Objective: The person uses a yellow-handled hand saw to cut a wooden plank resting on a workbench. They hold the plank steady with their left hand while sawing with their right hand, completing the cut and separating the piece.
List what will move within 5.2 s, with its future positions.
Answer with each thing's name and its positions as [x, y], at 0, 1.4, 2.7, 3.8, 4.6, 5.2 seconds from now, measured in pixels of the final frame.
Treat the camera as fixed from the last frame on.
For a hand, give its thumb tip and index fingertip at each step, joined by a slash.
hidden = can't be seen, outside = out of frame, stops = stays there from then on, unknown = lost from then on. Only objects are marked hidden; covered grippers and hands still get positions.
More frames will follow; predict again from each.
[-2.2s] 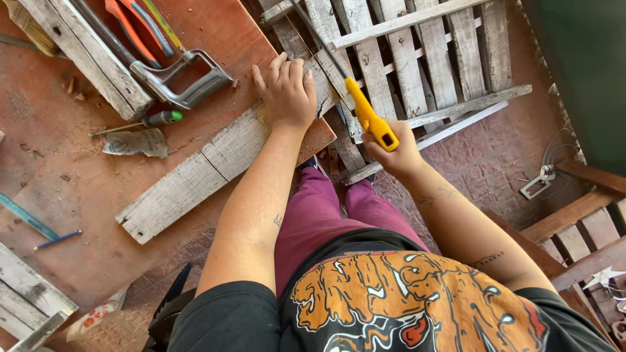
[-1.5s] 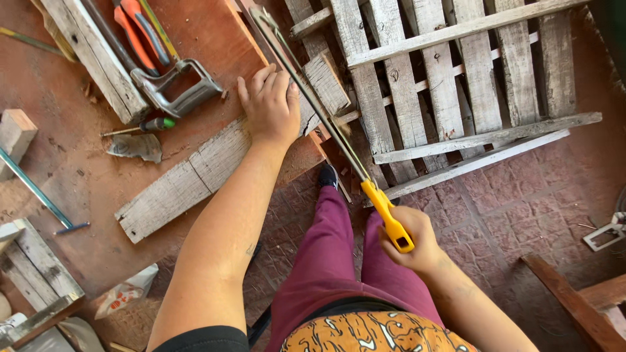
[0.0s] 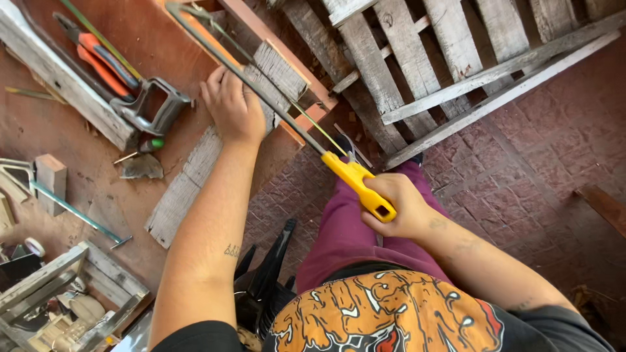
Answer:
yellow-handled hand saw: [311, 143] [299, 119] [275, 98] [313, 127] [313, 126] [326, 134]
weathered wooden plank: [207, 156] [204, 164] stops
right hand: [359, 215]/[361, 198] [341, 187]/[350, 182] [324, 161]/[327, 159] [362, 195]/[371, 199] [344, 181]/[351, 187] [365, 191]/[372, 198]

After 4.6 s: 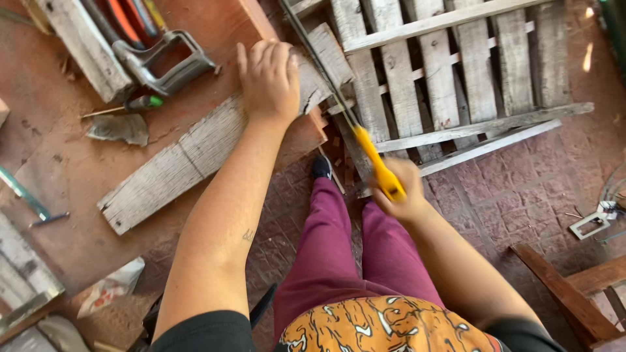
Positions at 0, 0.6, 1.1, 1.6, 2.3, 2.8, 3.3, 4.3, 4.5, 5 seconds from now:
yellow-handled hand saw: [352, 121] [362, 132] [354, 121] [341, 83] [339, 87] [371, 132] [356, 96] [358, 112] [312, 53] [322, 53]
left hand: [291, 55]/[291, 53] [287, 53]/[290, 58] [290, 51]/[291, 52] [295, 53]/[298, 59] [299, 59]/[294, 53] [297, 58]/[292, 54] [298, 52]/[293, 47] [302, 56]/[298, 54] stops
right hand: [370, 182]/[376, 189] [389, 196]/[395, 204] [368, 183]/[377, 193] [355, 150]/[369, 161] [355, 149]/[365, 158] [385, 202]/[390, 211] [370, 168]/[378, 177] [380, 199]/[391, 207] [346, 130]/[353, 138] [356, 134]/[361, 143]

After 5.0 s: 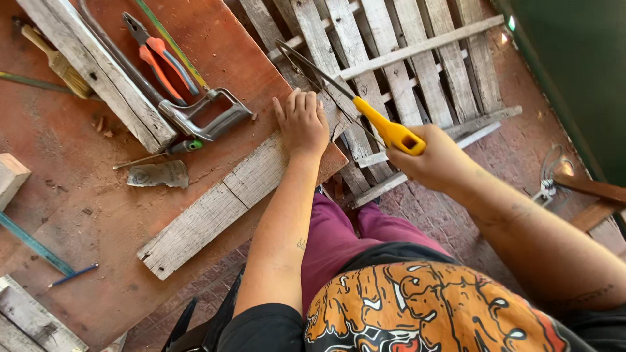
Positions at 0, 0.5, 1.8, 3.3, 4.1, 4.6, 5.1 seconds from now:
yellow-handled hand saw: [358, 106] [352, 101] [359, 105] [324, 64] [325, 60] [359, 112] [376, 120]
left hand: [321, 104]/[313, 98] [321, 104]/[314, 99] [334, 116]/[324, 92] [330, 129]/[308, 99] [329, 128]/[315, 96] [328, 125]/[314, 95] [332, 131]/[307, 97]
right hand: [390, 159]/[395, 165] [369, 139]/[375, 143] [389, 155]/[381, 151] [335, 93]/[340, 101] [332, 86]/[338, 84] [393, 172]/[391, 164] [411, 176]/[409, 171]

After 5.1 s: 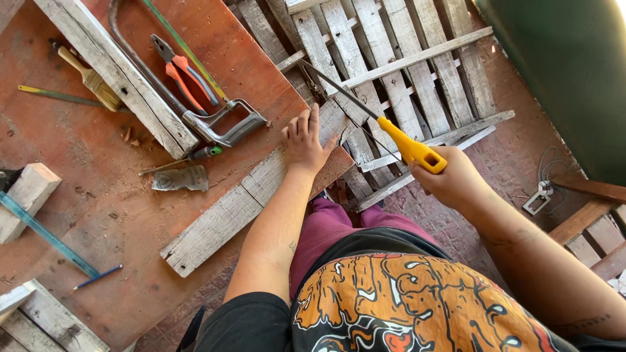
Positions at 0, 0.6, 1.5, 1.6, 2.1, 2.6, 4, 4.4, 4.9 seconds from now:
yellow-handled hand saw: [379, 123] [362, 109] [329, 86] [343, 93] [378, 137] [340, 100] [344, 129] [345, 127] [361, 143]
weathered wooden plank: [258, 188] [260, 183] [261, 184] [259, 183] [260, 183] [263, 179] [272, 177] stops
right hand: [412, 172]/[410, 167] [394, 160]/[393, 158] [352, 134]/[356, 135] [369, 144]/[369, 144] [413, 193]/[412, 188] [370, 148]/[369, 143] [373, 178]/[376, 171] [373, 181]/[375, 171] [394, 197]/[400, 194]

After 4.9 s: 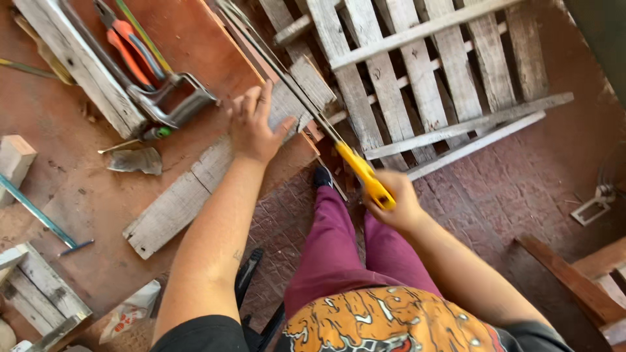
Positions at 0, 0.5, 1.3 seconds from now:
yellow-handled hand saw: [325, 129] [327, 120] [318, 99]
left hand: [296, 119]/[269, 82] [286, 112]/[269, 81] [285, 106]/[262, 77]
right hand: [360, 199]/[368, 195] [361, 187]/[366, 189] [351, 156]/[355, 157]

